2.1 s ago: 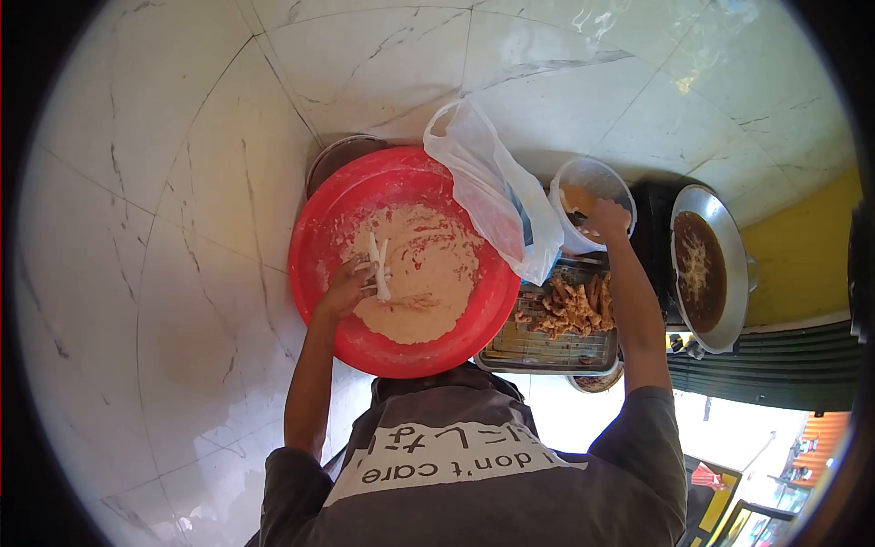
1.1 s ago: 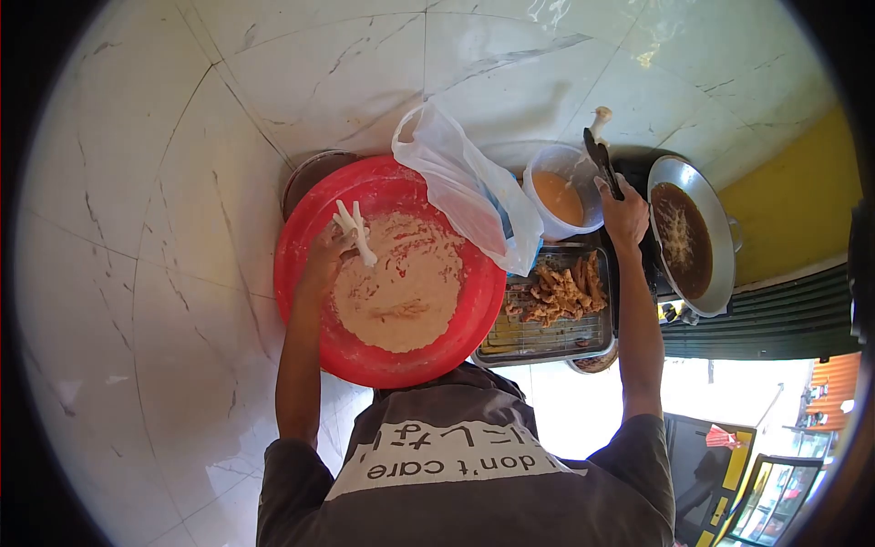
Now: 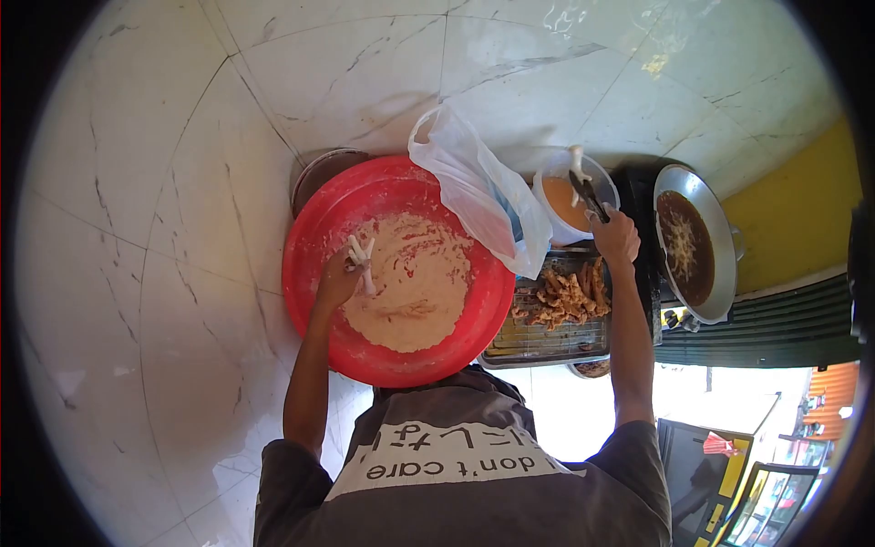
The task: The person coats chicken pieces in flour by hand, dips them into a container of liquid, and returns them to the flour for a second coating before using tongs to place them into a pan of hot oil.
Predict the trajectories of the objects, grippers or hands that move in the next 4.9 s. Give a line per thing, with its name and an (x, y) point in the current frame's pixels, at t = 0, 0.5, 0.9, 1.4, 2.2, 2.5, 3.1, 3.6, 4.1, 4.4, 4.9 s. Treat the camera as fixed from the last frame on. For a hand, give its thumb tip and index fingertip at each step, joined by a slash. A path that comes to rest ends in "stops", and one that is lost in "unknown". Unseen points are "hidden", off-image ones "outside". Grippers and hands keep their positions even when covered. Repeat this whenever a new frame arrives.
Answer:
black tongs: (589, 197) (584, 196) (571, 139) (416, 260) (418, 259) (405, 278) (434, 240) (579, 189) (566, 211) (567, 204) (586, 189)
raw chicken foot: (577, 170) (576, 168) (570, 108) (391, 251) (403, 272) stops
raw chicken foot: (364, 263) (360, 269) (357, 273) (349, 276) (350, 268) (366, 265) (398, 227) (567, 182) (558, 187) (553, 190) (574, 179)
left hand: (366, 263)/(362, 251) (361, 268)/(354, 253) (357, 271)/(354, 262) (342, 269)/(343, 261) (348, 268)/(348, 267) (357, 266)/(359, 259) (357, 272)/(354, 263) (367, 283)/(359, 274) (365, 284)/(356, 276) (367, 286)/(362, 277) (372, 287)/(369, 281)
right hand: (593, 217)/(610, 211) (587, 219)/(602, 211) (570, 173)/(576, 163) (435, 263)/(443, 258) (438, 273)/(448, 261) (426, 294)/(433, 272) (453, 258)/(456, 242) (587, 198)/(606, 195) (575, 218)/(581, 206) (583, 214)/(589, 207) (592, 210)/(608, 200)

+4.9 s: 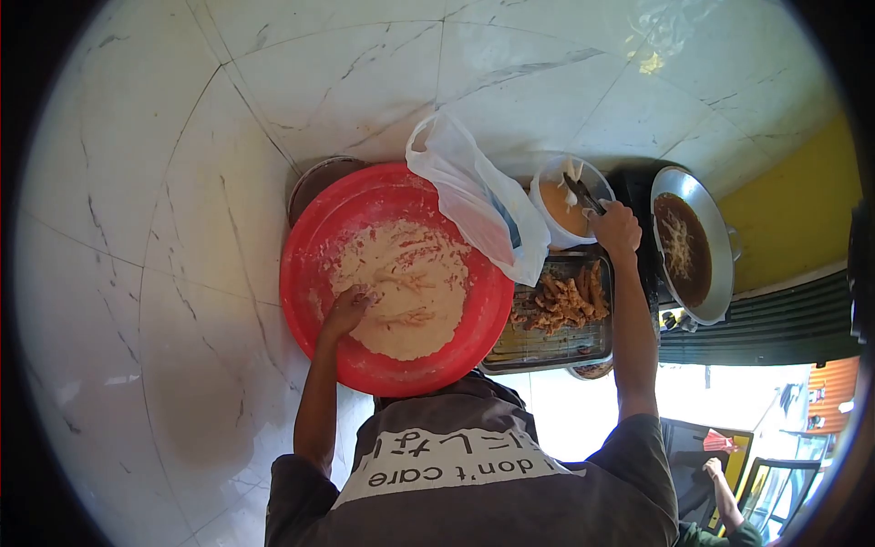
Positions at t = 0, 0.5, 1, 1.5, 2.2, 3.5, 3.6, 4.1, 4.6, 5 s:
black tongs: (584, 194) (594, 177) (567, 214) (562, 216) (585, 198) (584, 192) (592, 175) (430, 264) (445, 230) (578, 194)
raw chicken foot: (571, 185) (583, 155) (554, 200) (549, 200) (572, 183) (577, 175) (589, 151) (412, 257) (410, 271) (410, 271)
right hand: (590, 216)/(606, 205) (596, 198)/(611, 192) (581, 217)/(586, 211) (580, 223)/(584, 215) (594, 209)/(607, 204) (584, 211)/(598, 209) (588, 197)/(598, 192) (445, 269)/(457, 258) (460, 251)/(471, 237) (578, 215)/(604, 206)

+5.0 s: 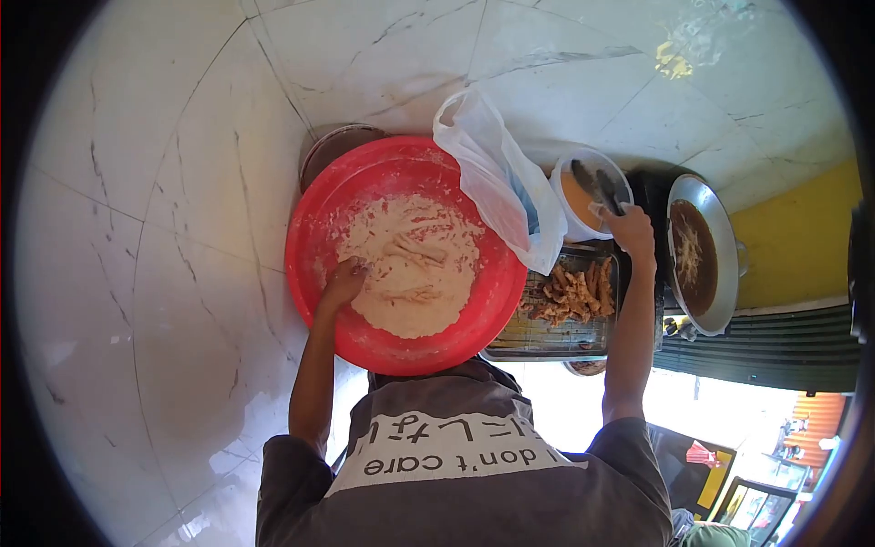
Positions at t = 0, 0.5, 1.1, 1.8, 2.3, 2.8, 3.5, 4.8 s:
black tongs: (599, 189) (596, 252) (548, 227) (567, 248) stops
flour-coated chicken foot: (412, 295) (412, 295) (412, 295) (401, 286) (416, 303) (423, 317) (420, 306) (419, 304)
left hand: (368, 268)/(366, 266) (366, 270)/(366, 266) (368, 269)/(366, 264) (397, 277)/(398, 269) (402, 289)/(399, 286) (427, 339)/(426, 311) (418, 321)/(411, 302) (414, 319)/(411, 302)
right hand: (598, 209)/(624, 204) (606, 270)/(613, 246) (550, 242)/(548, 220) (415, 297)/(408, 288) (435, 315)/(430, 309) (435, 315)/(430, 311) (440, 316)/(436, 309) (435, 309)/(429, 302)

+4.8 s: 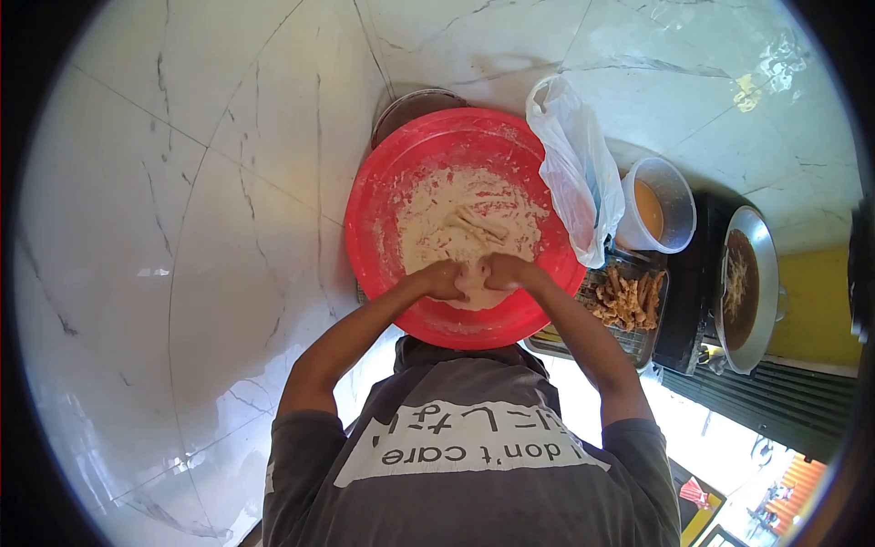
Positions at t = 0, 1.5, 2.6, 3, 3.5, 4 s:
flour-coated chicken foot: (472, 282) (472, 304) (472, 292) (472, 293) (474, 306) (475, 300)
left hand: (465, 295)/(464, 278) (462, 322)/(463, 310) (466, 306)/(464, 290) (467, 308)/(466, 292) (471, 322)/(469, 306) (466, 319)/(465, 305)
right hand: (488, 289)/(482, 281) (490, 307)/(484, 303) (483, 293)/(479, 287) (489, 299)/(487, 296) (490, 309)/(488, 306) (492, 306)/(490, 305)

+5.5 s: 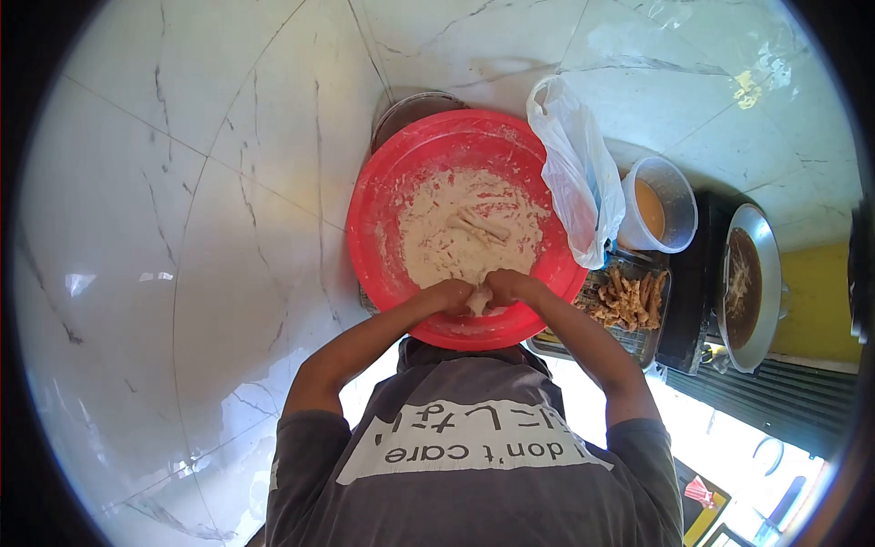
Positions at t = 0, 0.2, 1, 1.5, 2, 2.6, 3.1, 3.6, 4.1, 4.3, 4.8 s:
left hand: (470, 313)/(471, 297) (466, 313)/(469, 299) (462, 318)/(467, 302) (466, 312)/(468, 299) (463, 317)/(465, 303) (466, 323)/(469, 304) (467, 318)/(466, 307) (455, 311)/(464, 298) (466, 323)/(472, 304) (469, 292)/(469, 271) (471, 318)/(470, 301)
right hand: (489, 311)/(490, 295) (492, 312)/(488, 296) (495, 316)/(498, 305) (481, 307)/(480, 294) (488, 313)/(481, 298) (489, 314)/(484, 307) (487, 314)/(481, 303) (501, 309)/(492, 297) (490, 311)/(484, 302) (485, 293)/(483, 281) (483, 316)/(483, 299)

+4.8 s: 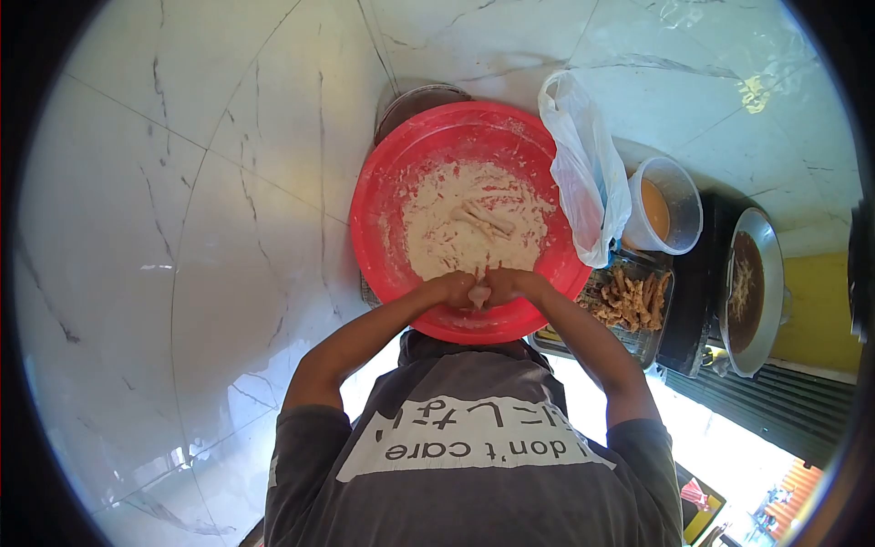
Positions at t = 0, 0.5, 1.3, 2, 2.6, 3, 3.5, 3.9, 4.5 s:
left hand: (473, 313)/(473, 295) (471, 322)/(471, 304) (464, 297)/(464, 279) (470, 316)/(473, 301) (470, 291)/(470, 269) (466, 307)/(471, 296) (459, 310)/(466, 297) (469, 317)/(469, 300) (462, 309)/(463, 298)
right hand: (485, 311)/(485, 294) (492, 312)/(485, 297) (503, 289)/(495, 281) (493, 313)/(491, 300) (484, 284)/(485, 264) (494, 307)/(486, 288) (506, 306)/(497, 302) (493, 309)/(491, 301) (485, 310)/(483, 294)

